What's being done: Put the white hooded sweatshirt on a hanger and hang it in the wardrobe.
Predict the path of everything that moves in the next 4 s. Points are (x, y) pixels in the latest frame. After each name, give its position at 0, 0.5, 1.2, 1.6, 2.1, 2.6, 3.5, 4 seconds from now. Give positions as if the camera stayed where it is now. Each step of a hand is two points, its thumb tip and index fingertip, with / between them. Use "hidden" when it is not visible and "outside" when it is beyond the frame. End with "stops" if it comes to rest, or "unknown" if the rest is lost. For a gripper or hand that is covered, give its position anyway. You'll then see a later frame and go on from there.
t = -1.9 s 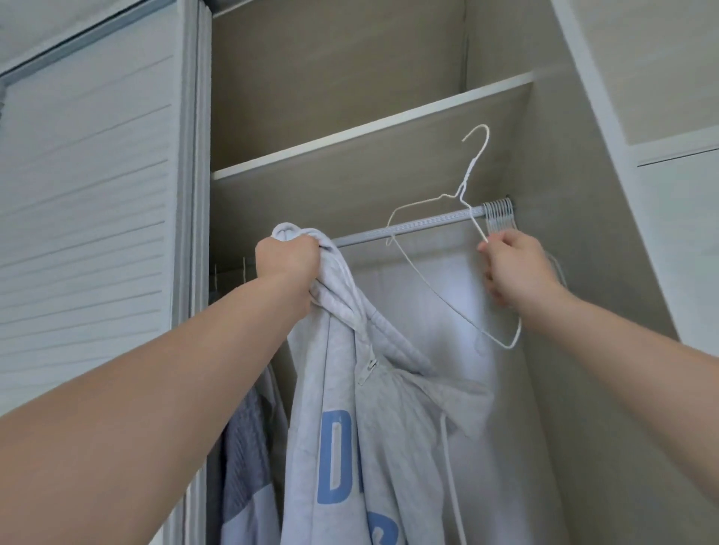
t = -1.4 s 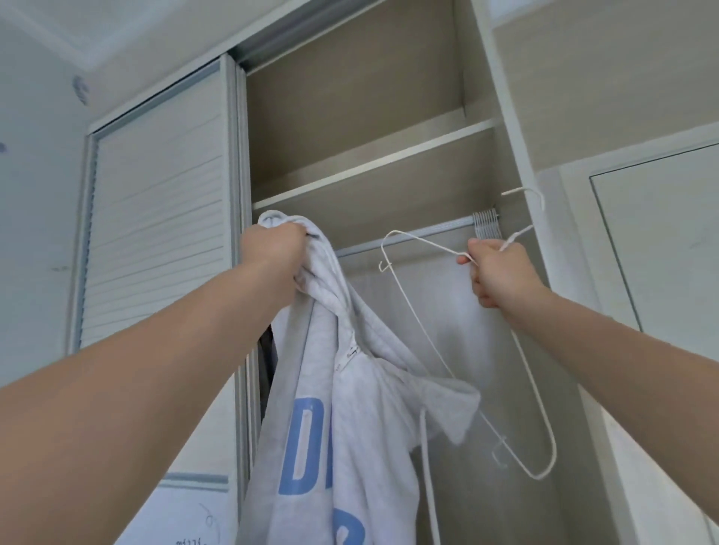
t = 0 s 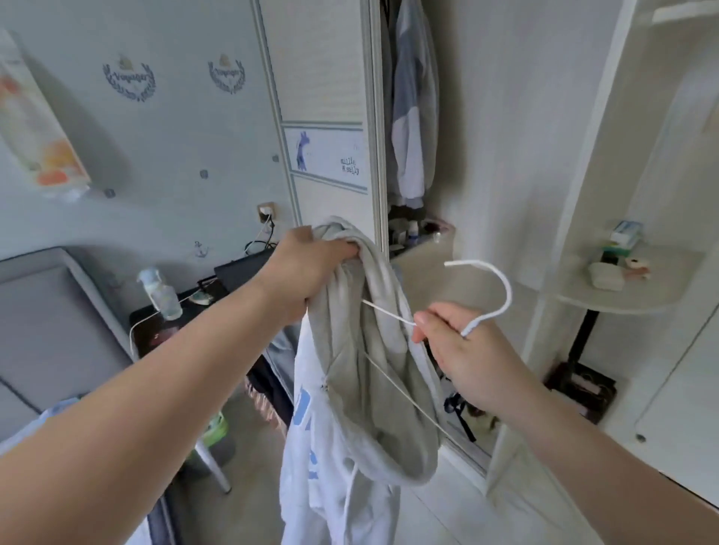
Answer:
white hooded sweatshirt: (354, 399) (381, 489) (399, 539) outside (359, 544) (348, 539) (369, 541) outside
white wire hanger: (433, 331) (435, 426) (471, 434) (429, 429) (375, 417) (360, 424) (319, 431) (393, 429)
left hand: (352, 248)/(348, 250) (395, 373)/(398, 376) (419, 455)/(363, 455) (394, 445)/(348, 468) (360, 436)/(321, 471) (348, 439)/(314, 476) (311, 457)/(312, 476) (388, 470)/(360, 503)
right hand: (418, 314)/(418, 344) (401, 408)/(396, 433) (435, 432)/(447, 455) (457, 451)/(451, 466) (449, 496)/(442, 484) outside (499, 440)/(491, 448) (436, 444)/(422, 444)

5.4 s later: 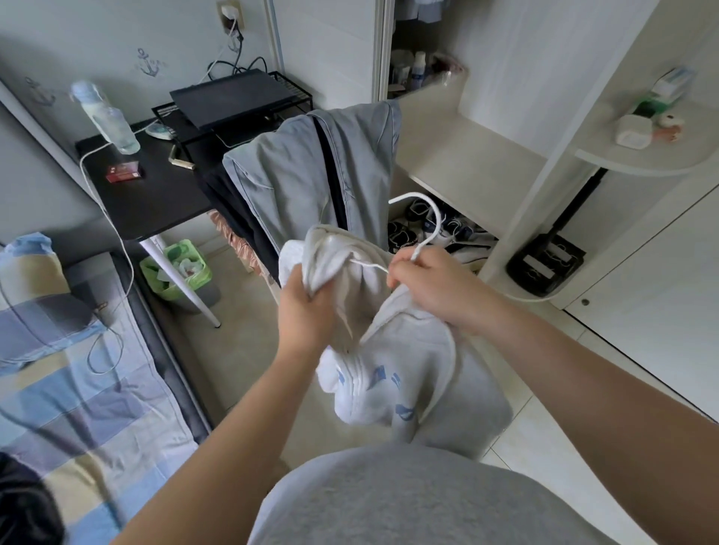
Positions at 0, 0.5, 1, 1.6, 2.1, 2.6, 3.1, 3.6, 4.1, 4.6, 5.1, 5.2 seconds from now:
white hooded sweatshirt: (399, 354) (391, 343) (393, 341) (376, 349) (363, 349) (377, 368) (376, 371) (370, 356) (392, 370) (388, 369) (404, 376) (400, 370)
white wire hanger: (399, 264) (414, 242) (409, 237) (446, 260) (425, 268) (433, 287) (445, 287) (449, 292) (446, 289) (463, 292) (436, 286) (431, 282)
left hand: (332, 274)/(329, 281) (322, 235)/(337, 229) (322, 226)/(330, 223) (313, 280)/(286, 291) (289, 270)/(278, 292) (316, 305)/(306, 310) (322, 309)/(308, 280) (233, 279)/(250, 268) (321, 293)/(331, 283) (268, 274)/(291, 263) (331, 302)/(327, 305) (348, 301)/(339, 305)
right hand: (393, 269)/(394, 288) (402, 248)/(403, 268) (401, 245)/(399, 268) (430, 262)/(447, 284) (407, 264)/(413, 290) (411, 287)/(424, 312) (426, 281)/(427, 308) (431, 290)/(432, 316) (428, 284)/(427, 310) (443, 291)/(450, 319) (414, 285)/(417, 310) (403, 283)/(403, 305)

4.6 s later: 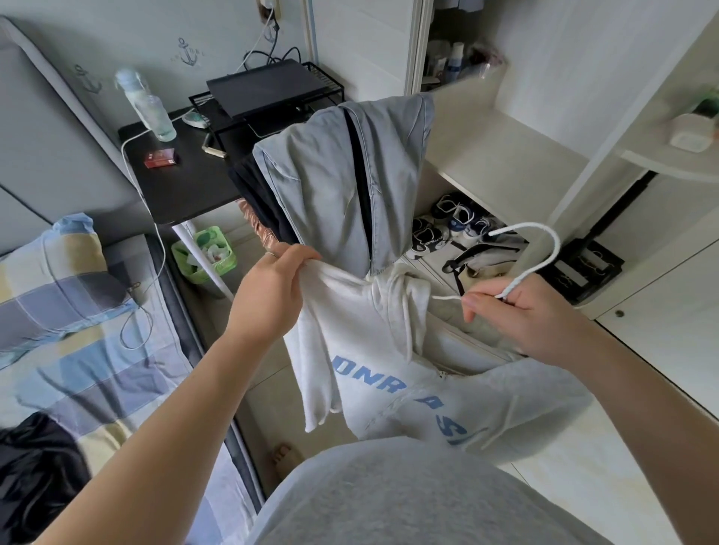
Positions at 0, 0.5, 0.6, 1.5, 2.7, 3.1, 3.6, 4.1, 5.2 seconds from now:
white hooded sweatshirt: (404, 371) (420, 380) (417, 373) (391, 328) (407, 356) (395, 335) (402, 314) (405, 303) (411, 326)
white wire hanger: (489, 298) (460, 290) (455, 285) (375, 205) (428, 226) (446, 222) (410, 170) (428, 155) (457, 202)
left hand: (290, 267)/(314, 257) (351, 299)/(346, 302) (368, 299)/(359, 303) (319, 242)/(288, 269) (322, 220)/(311, 249) (336, 200)/(325, 221) (325, 197)/(295, 229) (336, 172)/(309, 209) (370, 203)/(358, 230)
right hand: (467, 295)/(472, 325) (437, 287)/(438, 313) (425, 285)/(424, 307) (536, 238)/(538, 252) (475, 281)/(494, 283) (481, 284)/(491, 285) (547, 263)/(547, 275) (563, 263)/(563, 269) (523, 289)/(523, 286)

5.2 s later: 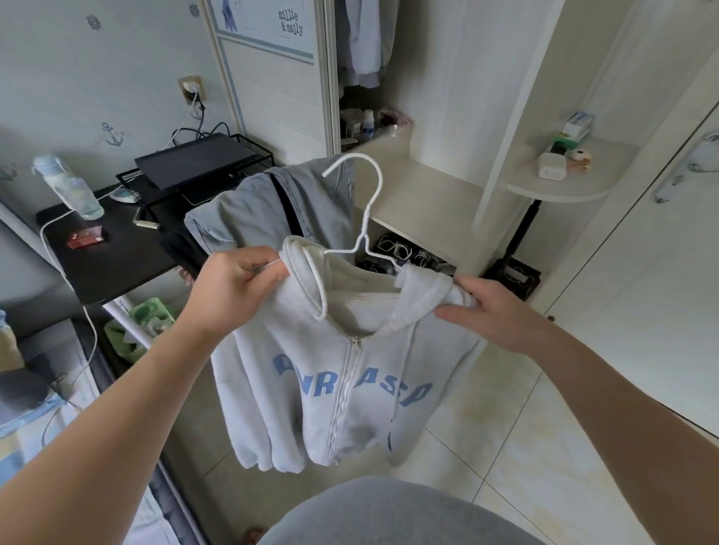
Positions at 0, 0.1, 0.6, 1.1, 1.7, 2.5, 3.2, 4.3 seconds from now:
white hooded sweatshirt: (343, 360) (348, 364) (406, 355) (452, 279) (423, 86) outside outside outside
white wire hanger: (363, 245) (370, 248) (432, 211) (467, 132) outside outside outside outside
left hand: (287, 256)/(280, 281) (293, 263)/(288, 283) (340, 240)/(341, 223) (420, 266)/(428, 259) (408, 107)/(400, 95) outside outside outside
right hand: (434, 310)/(434, 307) (423, 307)/(424, 301) (472, 267)/(461, 274) (473, 214)/(465, 198) (420, 1)/outside outside outside outside

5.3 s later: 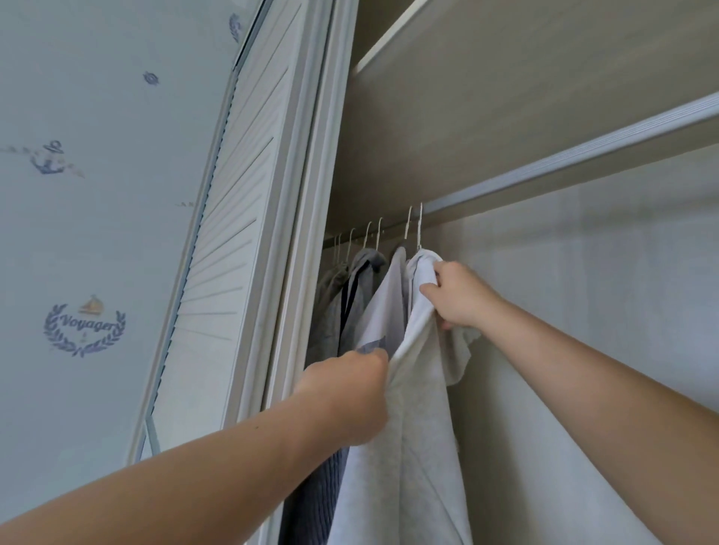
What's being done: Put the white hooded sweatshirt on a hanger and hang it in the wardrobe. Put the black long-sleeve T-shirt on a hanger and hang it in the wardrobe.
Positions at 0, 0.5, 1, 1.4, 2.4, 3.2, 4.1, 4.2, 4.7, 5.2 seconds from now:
white hooded sweatshirt: (410, 416) (409, 449) hidden hidden hidden hidden hidden hidden hidden hidden
white wire hanger: (420, 236) (390, 236) hidden hidden hidden hidden hidden hidden hidden hidden
left hand: (365, 389)/(372, 379) (163, 497)/(176, 450) unknown
right hand: (431, 287)/(433, 290) (261, 433)/(273, 336) unknown

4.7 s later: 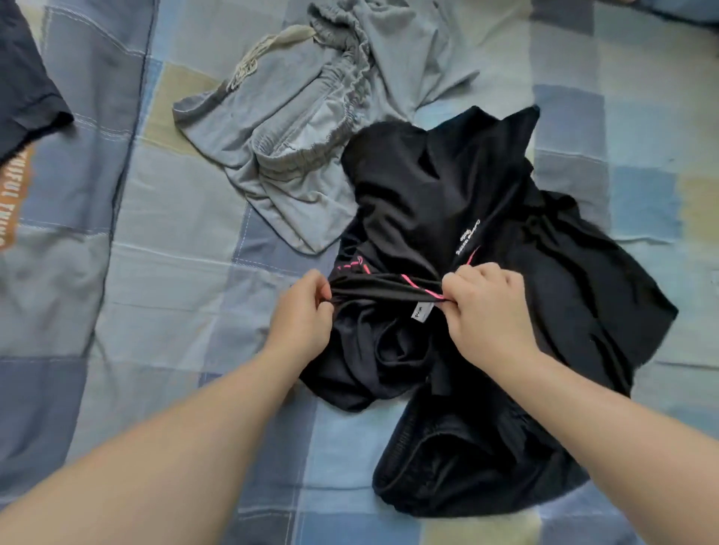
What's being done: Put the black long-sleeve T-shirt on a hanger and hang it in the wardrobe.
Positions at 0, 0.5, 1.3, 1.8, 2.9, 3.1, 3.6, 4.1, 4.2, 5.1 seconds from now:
black long-sleeve T-shirt: (416, 253) (421, 371) (416, 377) outside hidden hidden hidden hidden hidden hidden
left hand: (320, 306)/(326, 300) (299, 521)/(304, 515) (386, 421)/(420, 430) outside unknown
right hand: (451, 307)/(455, 306) (425, 511)/(440, 527) (444, 390)/(396, 354) unknown

